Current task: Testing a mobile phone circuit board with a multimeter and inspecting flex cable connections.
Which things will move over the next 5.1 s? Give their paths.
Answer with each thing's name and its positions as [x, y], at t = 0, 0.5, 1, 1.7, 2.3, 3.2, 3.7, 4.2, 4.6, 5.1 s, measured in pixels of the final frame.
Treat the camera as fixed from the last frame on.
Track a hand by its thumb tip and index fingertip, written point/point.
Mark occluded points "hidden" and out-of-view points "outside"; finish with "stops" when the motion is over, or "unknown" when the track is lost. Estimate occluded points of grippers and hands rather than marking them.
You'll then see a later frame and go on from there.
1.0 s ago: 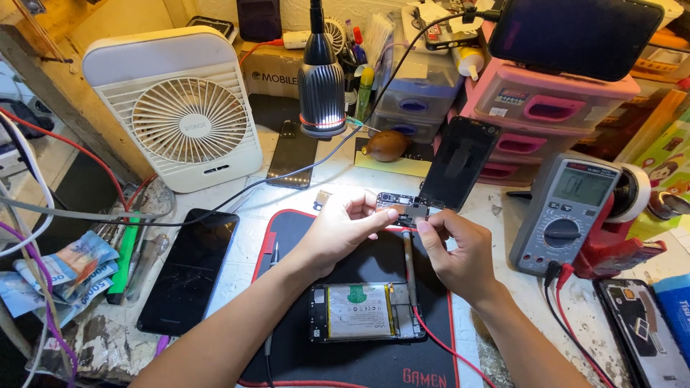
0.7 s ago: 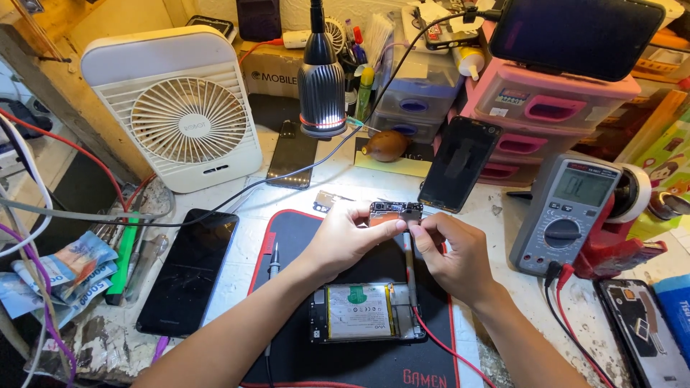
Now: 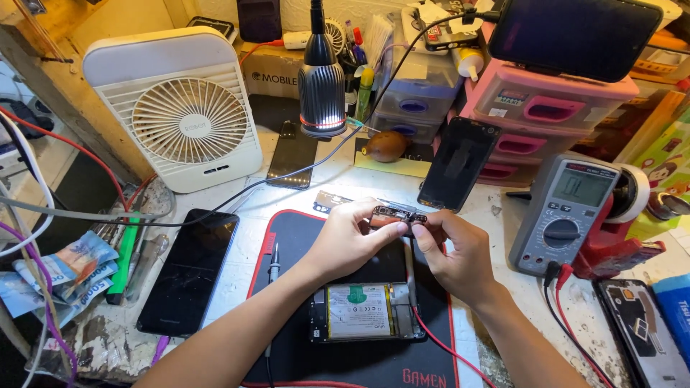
left hand: [400, 233]/[398, 232] [397, 231]/[396, 230] [397, 226]/[396, 228] [400, 227]/[400, 225] [402, 230]/[398, 225] [412, 235]/[412, 233] [404, 228]/[403, 228] [402, 226]/[401, 224] [398, 225]/[398, 220] [396, 218]/[398, 216]
right hand: [417, 228]/[415, 227] [418, 233]/[417, 240] [415, 227]/[413, 235] [410, 234]/[414, 250] [411, 229]/[408, 252] [418, 233]/[423, 259] [412, 230]/[416, 258] [417, 224]/[416, 251] [412, 229]/[414, 251] [411, 227]/[407, 230]

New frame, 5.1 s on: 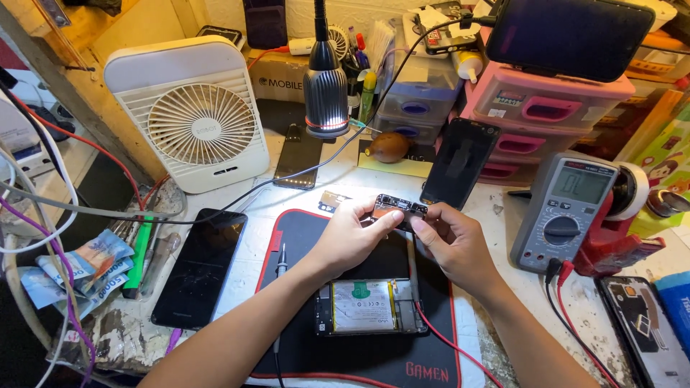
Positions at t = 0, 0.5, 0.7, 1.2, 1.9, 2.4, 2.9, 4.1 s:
small phone circuit board: [401, 208] [414, 201] [413, 202] [413, 216] [406, 216] [397, 217] [397, 219] [402, 226]
left hand: [398, 216]/[400, 215] [389, 203]/[392, 204] [386, 200]/[391, 207] [393, 207]/[395, 198] [390, 200]/[396, 204] [382, 198]/[388, 200] [398, 218]/[399, 209] [396, 221]/[399, 206]
right hand: [413, 225]/[409, 228] [433, 211]/[425, 207] [439, 207]/[426, 209] [439, 210]/[432, 197] [431, 215]/[423, 219] [420, 221]/[412, 229] [422, 218]/[410, 230] [420, 226]/[418, 239]

